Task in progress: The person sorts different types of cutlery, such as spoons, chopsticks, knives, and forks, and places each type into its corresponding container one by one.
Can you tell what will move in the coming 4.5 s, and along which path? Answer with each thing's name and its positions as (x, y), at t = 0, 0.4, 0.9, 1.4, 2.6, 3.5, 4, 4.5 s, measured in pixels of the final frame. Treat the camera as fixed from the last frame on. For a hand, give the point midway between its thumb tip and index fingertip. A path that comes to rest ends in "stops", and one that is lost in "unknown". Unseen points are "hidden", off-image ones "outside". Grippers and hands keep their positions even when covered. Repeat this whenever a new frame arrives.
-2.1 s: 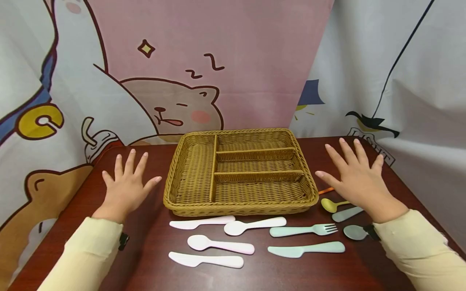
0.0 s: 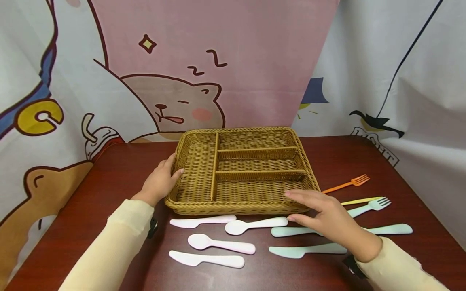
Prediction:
mint green plastic fork: (304, 230) (304, 230) (304, 230) (304, 230) (303, 229) (301, 228) (296, 209) (284, 187)
right hand: (290, 208) (293, 219) (303, 225) (309, 224) (310, 230) (308, 229) (299, 210) (288, 189)

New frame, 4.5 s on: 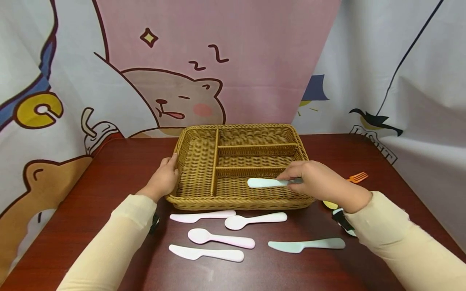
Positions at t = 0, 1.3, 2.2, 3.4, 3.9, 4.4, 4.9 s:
mint green plastic fork: (285, 183) (258, 179) (254, 186) (254, 189) stops
right hand: (288, 185) (262, 181) (258, 187) (271, 164) (299, 161) (328, 165) (344, 176)

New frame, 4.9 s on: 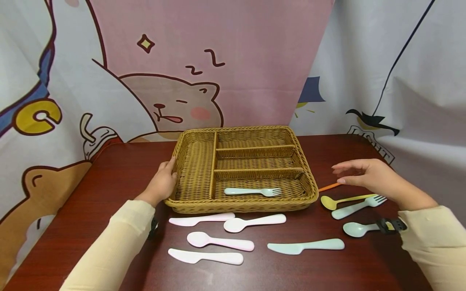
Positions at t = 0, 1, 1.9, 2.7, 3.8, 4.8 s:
mint green plastic fork: (359, 207) (359, 207) (357, 208) (360, 208) (357, 189) (319, 171)
right hand: (341, 176) (353, 203) (359, 211) (361, 212) (357, 190) (318, 170)

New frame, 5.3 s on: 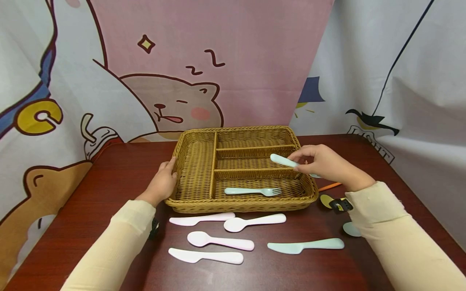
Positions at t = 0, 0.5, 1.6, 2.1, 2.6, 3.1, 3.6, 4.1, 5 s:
mint green plastic fork: (299, 166) (279, 169) (262, 176) (255, 182) (253, 186) (253, 189) stops
right hand: (297, 166) (277, 168) (258, 177) (251, 184) (249, 187) (250, 188) (249, 182) (256, 169) (299, 154)

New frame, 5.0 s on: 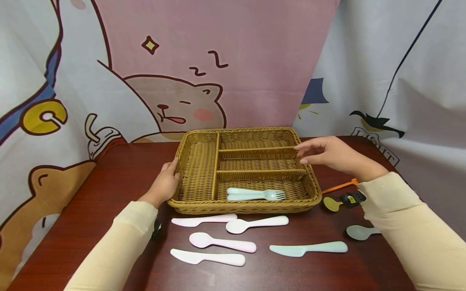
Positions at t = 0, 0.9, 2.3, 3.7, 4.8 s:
orange plastic fork: (345, 185) (345, 185) (342, 186) (342, 183) (337, 162)
right hand: (302, 156) (334, 165) (341, 188) (345, 187) (337, 161)

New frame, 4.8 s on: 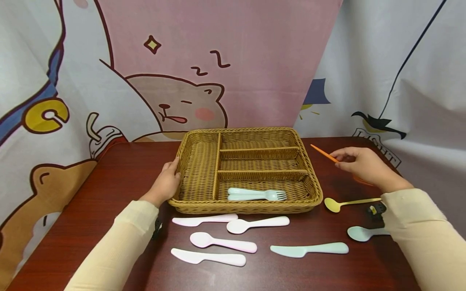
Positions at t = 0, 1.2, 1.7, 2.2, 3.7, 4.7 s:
orange plastic fork: (339, 162) (291, 159) (270, 164) (262, 169) (254, 185) (253, 194)
right hand: (339, 161) (292, 158) (271, 163) (261, 169) (252, 186) (252, 187)

